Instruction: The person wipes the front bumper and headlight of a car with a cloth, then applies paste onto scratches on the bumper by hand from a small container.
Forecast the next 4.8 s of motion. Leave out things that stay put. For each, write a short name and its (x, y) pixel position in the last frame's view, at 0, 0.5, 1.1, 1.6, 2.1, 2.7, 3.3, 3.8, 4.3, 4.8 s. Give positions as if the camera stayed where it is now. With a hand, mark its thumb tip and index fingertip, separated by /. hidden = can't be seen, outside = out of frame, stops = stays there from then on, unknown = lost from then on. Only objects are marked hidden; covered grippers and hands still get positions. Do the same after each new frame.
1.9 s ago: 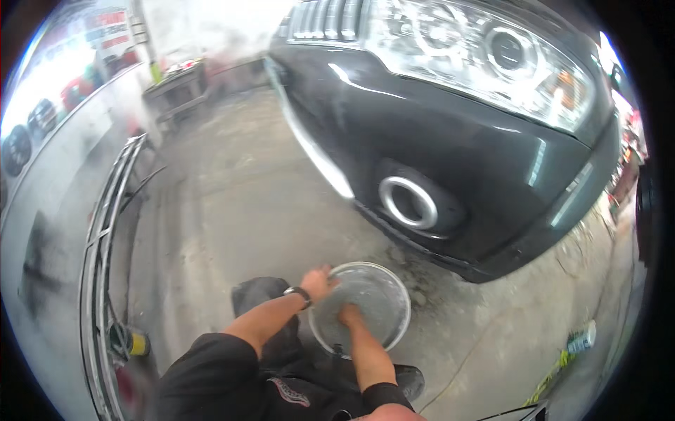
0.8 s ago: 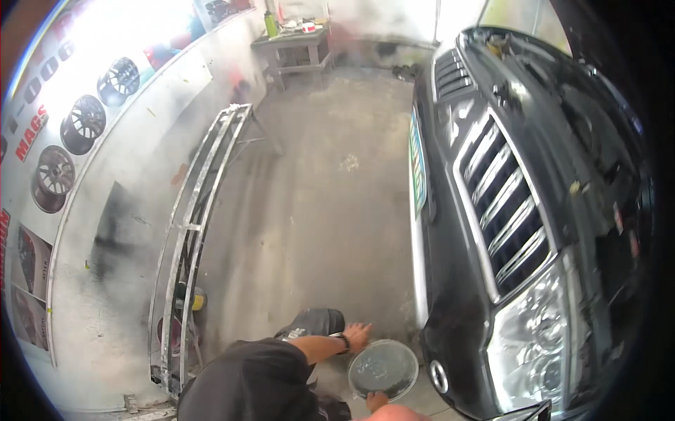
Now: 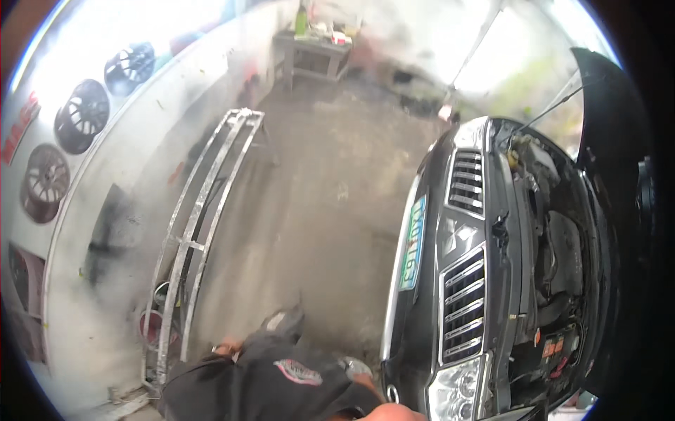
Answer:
white cloth: hidden (316, 27) (316, 27) (316, 27) (316, 27) (316, 27) (315, 24) (317, 6) outside (369, 3)
left hand: (250, 333)/(239, 335) (283, 203)/(276, 203) (254, 222)/(249, 229) (298, 82)/(294, 88) (321, 55)/(317, 61) (319, 40)/(318, 42) (318, 34)/(315, 36) (306, 10)/(311, 11) (347, 3)/(350, 4) (362, 14)/(365, 14)
right hand: (352, 371)/(356, 371) (352, 325)/(352, 331) (368, 147)/(370, 153) (373, 172)/(375, 180) (385, 124)/(384, 127) (372, 124)/(375, 127) (370, 92)/(368, 95) (371, 88)/(369, 91) (364, 29)/(364, 32) (373, 13)/(372, 14)

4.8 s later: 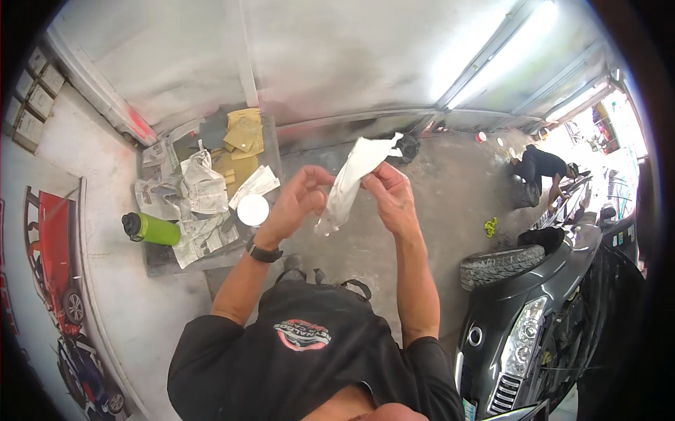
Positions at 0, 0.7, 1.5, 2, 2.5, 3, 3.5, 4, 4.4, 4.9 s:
white cloth: (353, 174) (367, 150) (392, 216) (470, 371) outside outside outside outside outside outside
left hand: (326, 199)/(329, 180) (338, 164)/(342, 157) (376, 220)/(386, 216) (461, 353)/(470, 343) (456, 419)/(454, 419) outside outside outside outside outside
right hand: (364, 174)/(355, 169) (372, 164)/(382, 163) (387, 253)/(396, 255) (447, 361)/(445, 356) outside outside outside outside outside outside

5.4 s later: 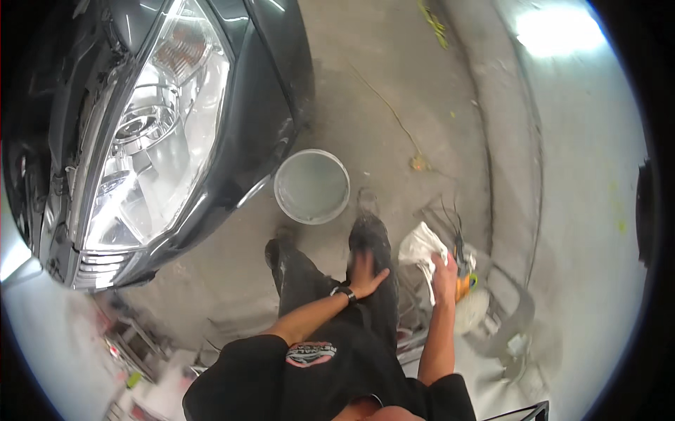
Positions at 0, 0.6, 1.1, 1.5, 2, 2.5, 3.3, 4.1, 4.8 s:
white cloth: (422, 248) (359, 179) (357, 114) (287, 73) (301, 111) (309, 71) (281, 151) (306, 146) (308, 139)
left hand: (387, 272)/(364, 250) (310, 205)/(289, 201) (281, 194)/(270, 189) (282, 189)/(274, 184) (281, 187)/(274, 183) (280, 188)/(275, 183) (274, 190)/(272, 185) stops
right hand: (433, 257)/(432, 245) (374, 178)/(369, 167) (374, 117)/(373, 98) (271, 99)/(276, 61) (289, 128)/(296, 99) (294, 83)/(313, 52) (270, 155)/(290, 130) (309, 146)/(304, 131) (308, 134)/(315, 113)

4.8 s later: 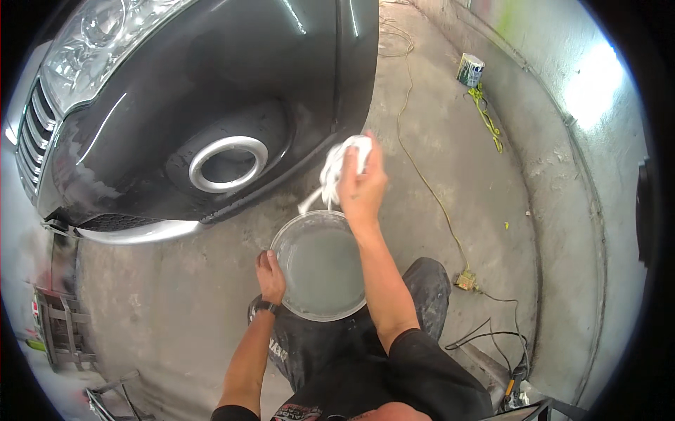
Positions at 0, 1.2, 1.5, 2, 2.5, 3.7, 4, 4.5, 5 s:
white cloth: (344, 165) outside outside outside outside (61, 34) (63, 37) (71, 26) outside
left hand: (270, 252)/(270, 254) (285, 247)/(278, 247) (279, 248)/(272, 249) (287, 247)/(282, 247) (287, 246)/(283, 245) (288, 247)/(284, 244) (290, 246)/(285, 244) (284, 247)/(281, 246) (281, 250)/(278, 250)
right hand: (347, 153)/(365, 130) outside (106, 47)/outside (131, 32)/outside outside (61, 75)/(53, 54) (67, 79)/(55, 62) (77, 59)/(68, 33) outside

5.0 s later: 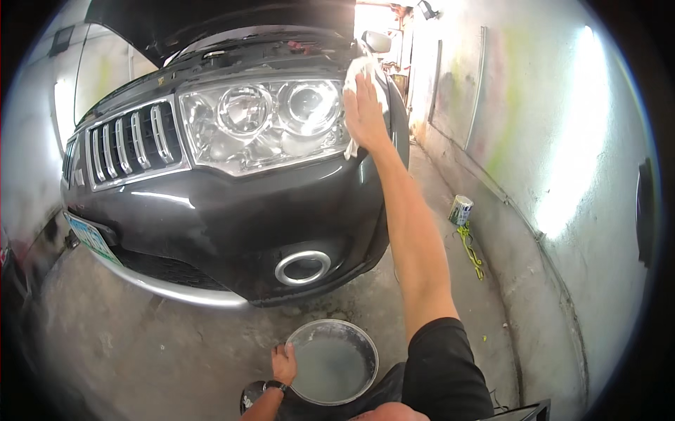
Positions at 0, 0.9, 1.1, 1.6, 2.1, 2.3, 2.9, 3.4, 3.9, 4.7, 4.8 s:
white cloth: (364, 89) (331, 77) (258, 81) (275, 87) (361, 81) (365, 89) (309, 81) (339, 153) (138, 201) (375, 192) (381, 209)
right hand: (349, 94)/(364, 77) (297, 86)/(306, 77) (243, 104)/(249, 85) (259, 111)/(266, 88) (341, 85)/(347, 75) (350, 88)/(357, 78) (289, 108)/(292, 82) (311, 188)/(326, 147) (131, 248)/(125, 211) (351, 210)/(378, 182) (359, 223)/(384, 199)

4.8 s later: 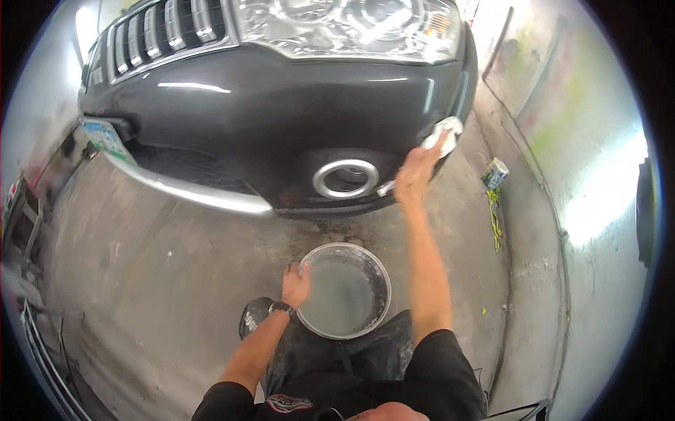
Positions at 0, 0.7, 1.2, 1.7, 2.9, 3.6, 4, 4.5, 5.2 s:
white cloth: (440, 140) (451, 80) (422, 75) (460, 69) (439, 72) (274, 47) (267, 150) (368, 199) (360, 203)
right hand: (415, 148)/(443, 132) (399, 83)/(438, 64) (375, 89)/(408, 57) (448, 74)/(451, 63) (411, 71)/(422, 62) (230, 104)/(248, 50) (256, 199)/(237, 159) (366, 219)/(351, 200) (348, 222)/(334, 203)

